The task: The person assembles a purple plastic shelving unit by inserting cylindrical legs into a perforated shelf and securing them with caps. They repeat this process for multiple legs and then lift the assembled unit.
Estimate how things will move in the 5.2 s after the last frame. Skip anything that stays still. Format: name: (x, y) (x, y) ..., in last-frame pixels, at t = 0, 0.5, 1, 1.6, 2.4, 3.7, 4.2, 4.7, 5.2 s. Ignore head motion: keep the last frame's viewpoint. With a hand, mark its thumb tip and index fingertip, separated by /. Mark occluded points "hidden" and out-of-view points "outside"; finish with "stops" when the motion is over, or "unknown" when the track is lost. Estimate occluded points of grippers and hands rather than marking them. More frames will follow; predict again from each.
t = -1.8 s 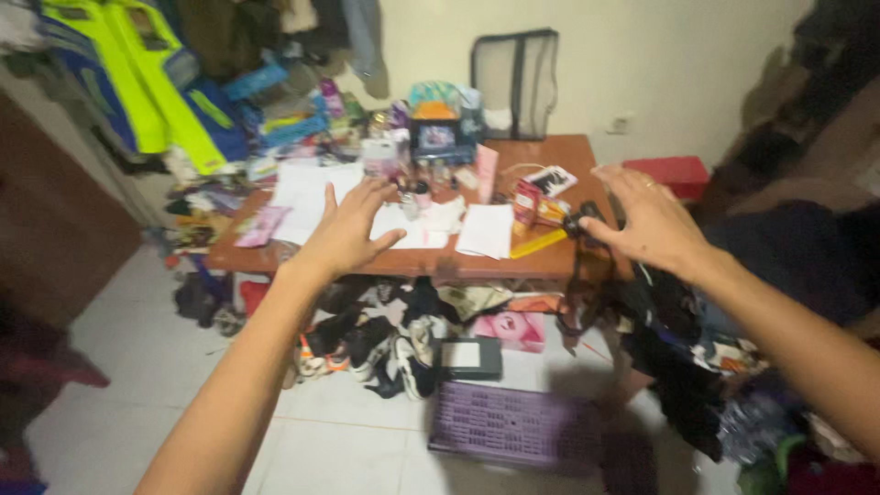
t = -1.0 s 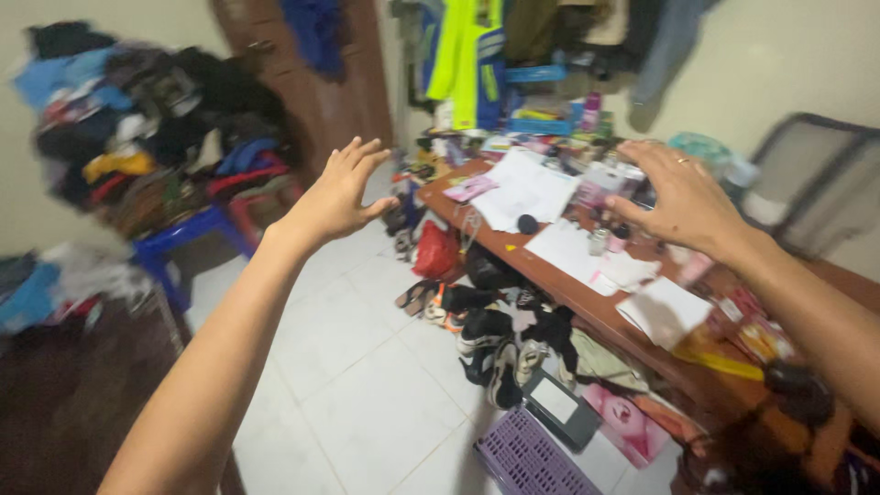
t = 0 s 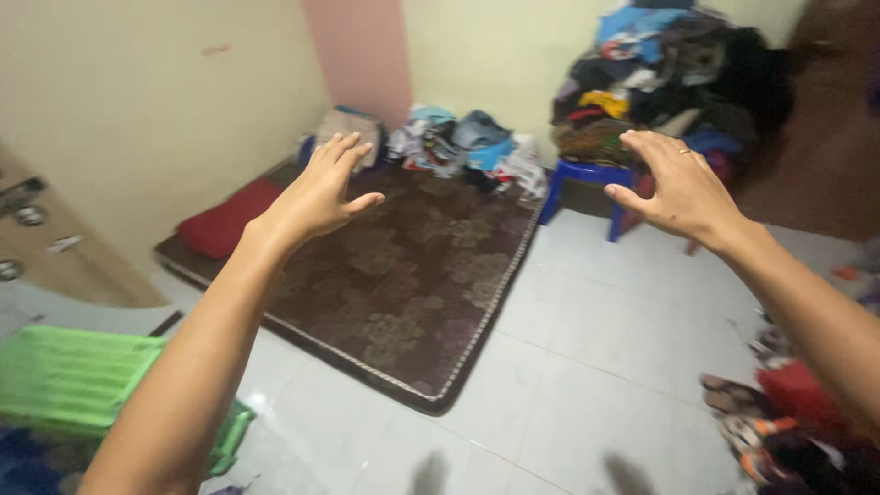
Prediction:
left hand: (380, 203)/(367, 144) (202, 228)/(168, 175) (137, 256)/(74, 213) (60, 348)/outside outside outside outside outside outside
right hand: (611, 195)/(627, 136) (404, 168)/(401, 122) (310, 149)/(288, 108) (214, 188)/(175, 159) outside outside outside outside outside

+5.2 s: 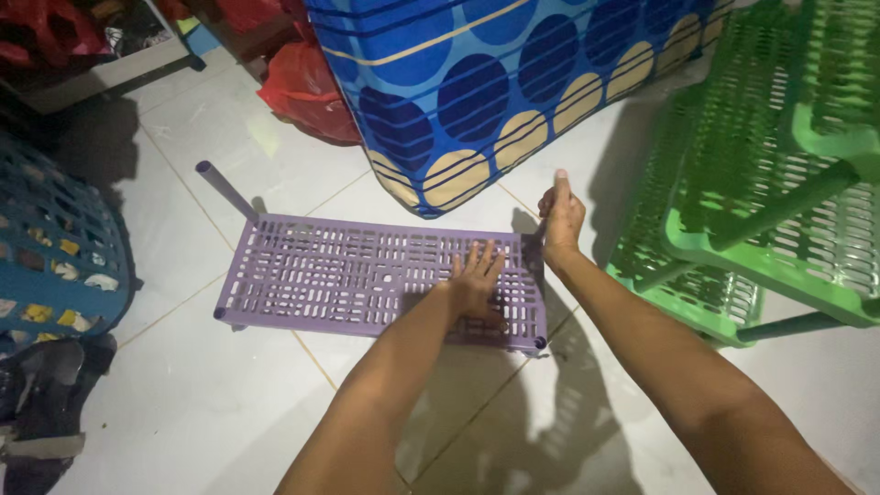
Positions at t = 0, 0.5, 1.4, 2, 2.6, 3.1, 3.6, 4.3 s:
right hand: (562, 175)/(551, 206) (554, 177)/(552, 210) (576, 147)/(553, 206) (559, 156)/(562, 202) (554, 171)/(549, 197) (567, 144)/(562, 197) (549, 168)/(546, 201) (540, 185)/(545, 198)

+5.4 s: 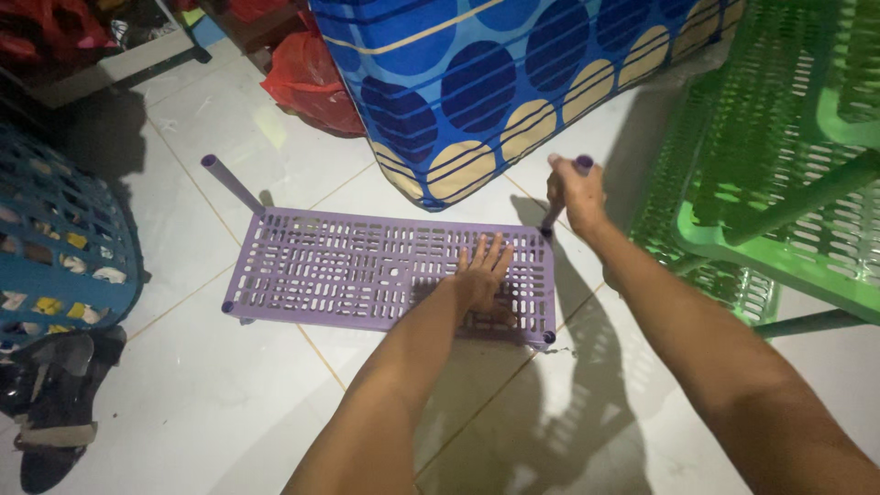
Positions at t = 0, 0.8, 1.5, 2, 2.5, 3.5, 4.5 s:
purple plastic tube leg: (565, 195) (518, 160) outside hidden hidden hidden hidden
left hand: (512, 329)/(508, 244) (482, 210)/(474, 187) (310, 40)/(303, 24) unknown
right hand: (554, 159)/(556, 186) (532, 101)/(519, 125) outside unknown

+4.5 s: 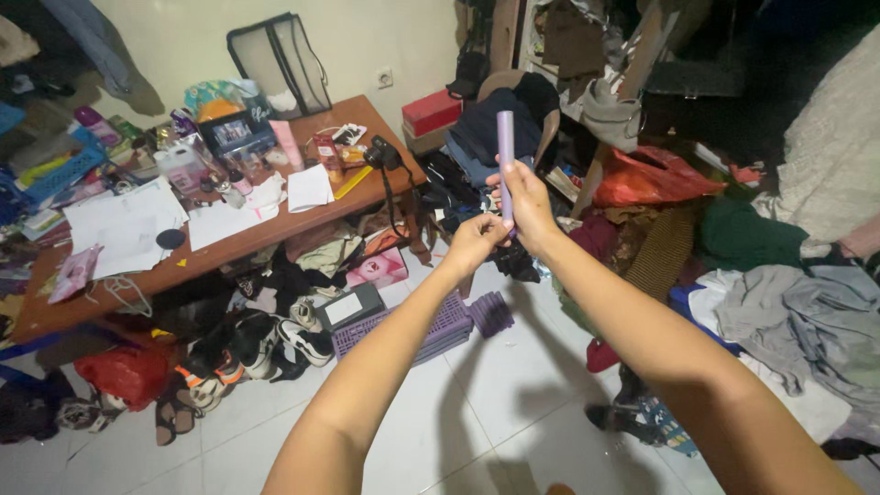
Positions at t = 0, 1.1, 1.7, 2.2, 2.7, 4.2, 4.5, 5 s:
purple plastic tube leg: (506, 168) (491, 186) (487, 277) (487, 305) (499, 308) (508, 305) (510, 305) (511, 298)
left hand: (508, 225)/(508, 232) (505, 217)/(500, 215) (496, 299)/(492, 296) (495, 324)/(492, 320) (491, 325)/(487, 316) (494, 325)/(489, 312) (495, 324)/(489, 311) (488, 307)/(479, 289)
right hand: (509, 166)/(497, 161) (500, 185)/(489, 189) (491, 280)/(485, 281) (489, 310)/(491, 306) (500, 312)/(503, 309) (501, 309)/(500, 306) (501, 309)/(499, 305) (505, 304)/(504, 295)

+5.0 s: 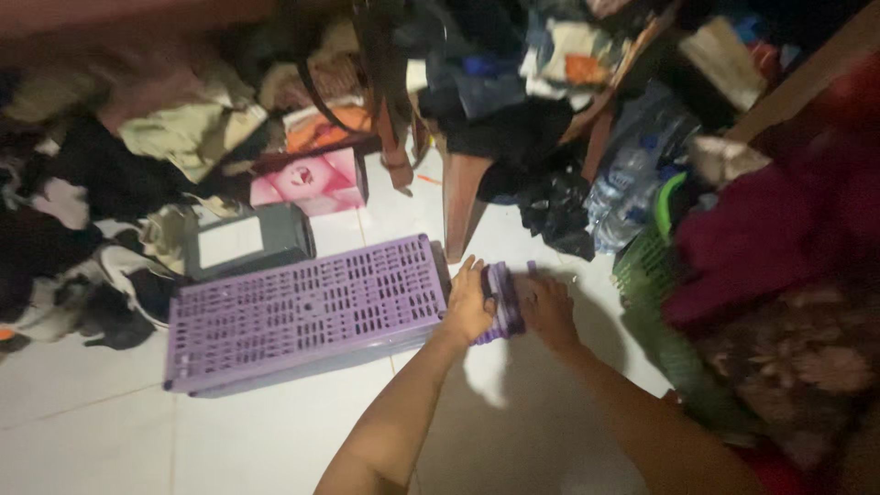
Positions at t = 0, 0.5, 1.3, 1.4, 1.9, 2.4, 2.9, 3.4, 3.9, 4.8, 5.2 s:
left hand: (487, 302)/(478, 261) (441, 142)/(419, 55) unknown
right hand: (525, 302)/(528, 281) (549, 91)/(542, 43) unknown

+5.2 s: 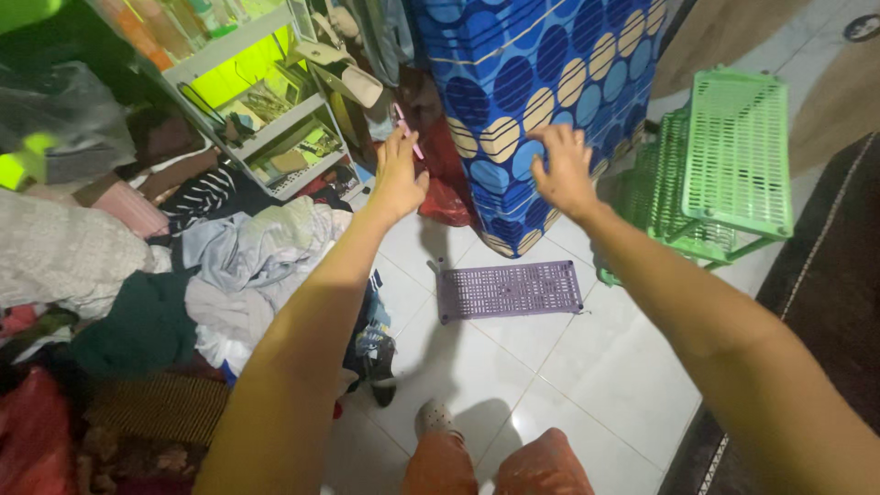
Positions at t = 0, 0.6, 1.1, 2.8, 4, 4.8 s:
left hand: (424, 176)/(413, 134) (445, 252)/(433, 228) (444, 280)/(426, 264) (442, 275)/(442, 265) (456, 287)/(437, 271) (452, 276)/(445, 261)
right hand: (538, 163)/(530, 137) (479, 235)/(472, 223) (458, 264)/(457, 254) (435, 262)/(437, 272) (442, 253)/(442, 268) (438, 260)/(438, 265)

